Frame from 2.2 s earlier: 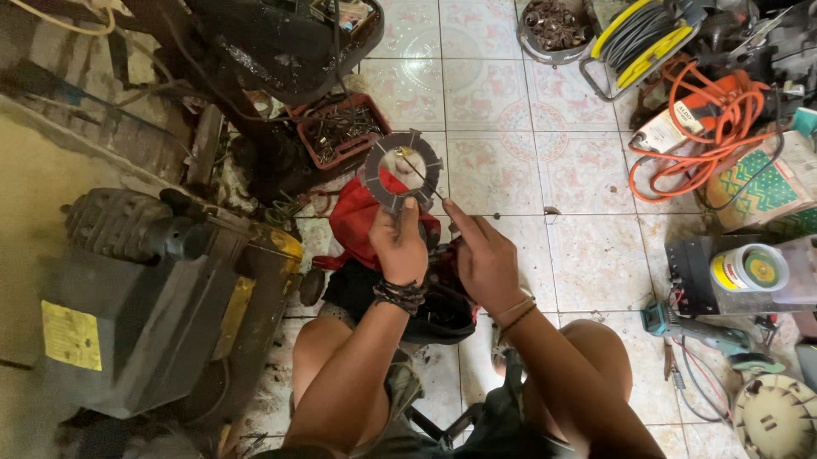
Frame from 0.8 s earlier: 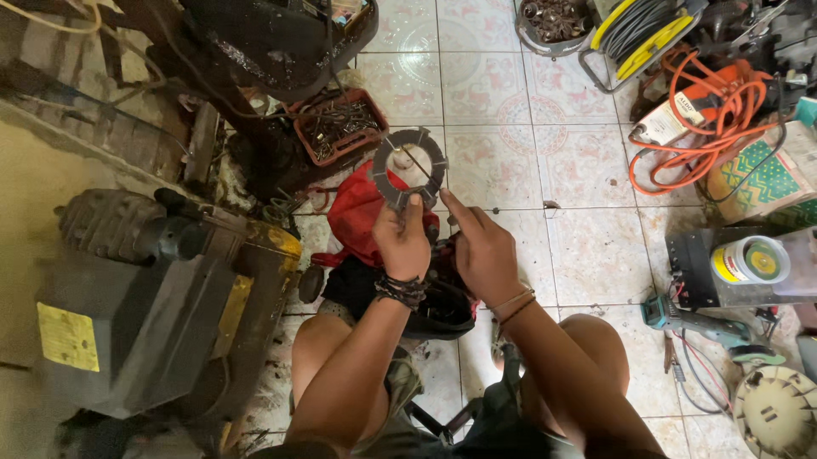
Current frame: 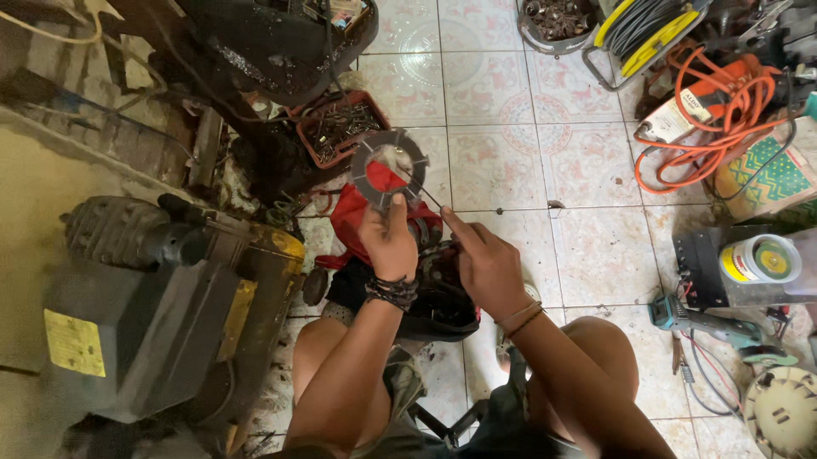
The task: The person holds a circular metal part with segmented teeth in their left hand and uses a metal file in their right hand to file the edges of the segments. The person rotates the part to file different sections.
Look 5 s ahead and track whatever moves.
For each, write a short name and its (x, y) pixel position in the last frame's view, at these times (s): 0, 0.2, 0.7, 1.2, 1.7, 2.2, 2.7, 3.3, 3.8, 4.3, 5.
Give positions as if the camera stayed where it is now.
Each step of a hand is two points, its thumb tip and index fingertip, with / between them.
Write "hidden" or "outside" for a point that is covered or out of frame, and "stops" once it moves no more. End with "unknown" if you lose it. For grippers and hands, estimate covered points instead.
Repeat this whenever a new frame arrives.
dark toothed clutch plate ring: (389, 168) (392, 173) (412, 178) (391, 172) (411, 178) (394, 170) (408, 176) (414, 175) (392, 170) (416, 176) (356, 155)
thin metal file: (428, 195) (428, 196) (434, 190) (432, 200) (433, 188) (431, 196) (433, 188) (436, 186) (432, 198) (437, 187) (454, 201)
left hand: (394, 200)/(403, 197) (398, 203)/(406, 199) (418, 208)/(426, 208) (394, 200)/(406, 200) (414, 205)/(422, 207) (400, 204)/(407, 202) (410, 203)/(420, 201) (417, 201)/(427, 207) (395, 198)/(404, 196) (417, 202)/(427, 201) (362, 185)/(371, 179)
right hand: (471, 247)/(443, 210) (469, 245)/(442, 210) (471, 236)/(444, 199) (474, 251)/(447, 213) (469, 236)/(443, 198) (472, 247)/(444, 206) (469, 237)/(442, 199) (471, 235)/(447, 195) (471, 247)/(446, 210) (472, 236)/(448, 196) (491, 250)/(465, 211)

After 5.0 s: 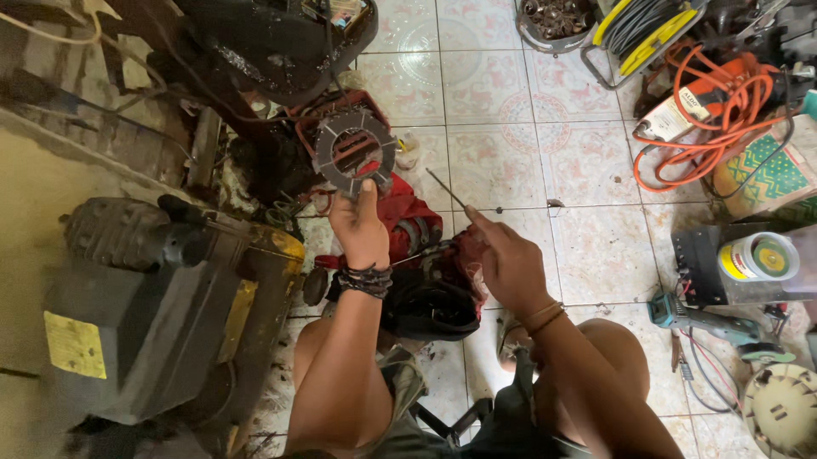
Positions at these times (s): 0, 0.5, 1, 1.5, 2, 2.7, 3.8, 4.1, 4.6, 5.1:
dark toothed clutch plate ring: (356, 152) (427, 164) (421, 157) (419, 158) (429, 164) (382, 151) (432, 164) (430, 163) (426, 162) (423, 161)
thin metal file: (456, 198) (460, 184) (464, 182) (450, 182) (452, 177) (455, 190) (445, 186) (441, 191) stops
left hand: (363, 182)/(372, 176) (412, 184)/(427, 177) (416, 188)/(424, 181) (421, 188)/(430, 177) (430, 195)/(440, 193) (385, 182)/(388, 170) (419, 191)/(431, 186) (420, 187)/(428, 177) (416, 188)/(426, 182) (412, 187)/(422, 186)
right hand: (493, 246)/(467, 208) (502, 230)/(475, 198) (491, 235)/(478, 194) (482, 239)/(464, 196) (481, 231)/(461, 189) (493, 243)/(469, 202) (483, 236)/(462, 201) (479, 239)/(456, 205) stops

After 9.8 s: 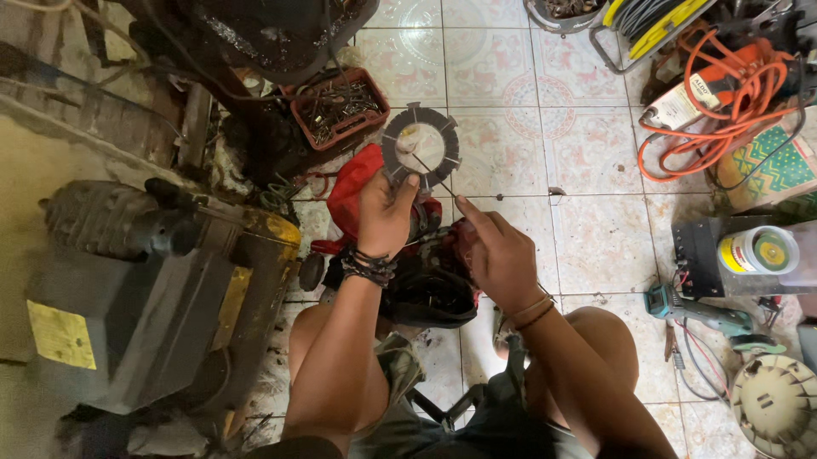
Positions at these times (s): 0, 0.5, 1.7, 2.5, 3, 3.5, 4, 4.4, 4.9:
left hand: (406, 170)/(418, 172) (411, 173)/(421, 171) (410, 168)/(422, 171) (416, 177)/(427, 173) (417, 174)/(427, 180) (412, 175)/(421, 174) (411, 174)/(420, 174) (408, 172)/(422, 171) (417, 168)/(425, 189)

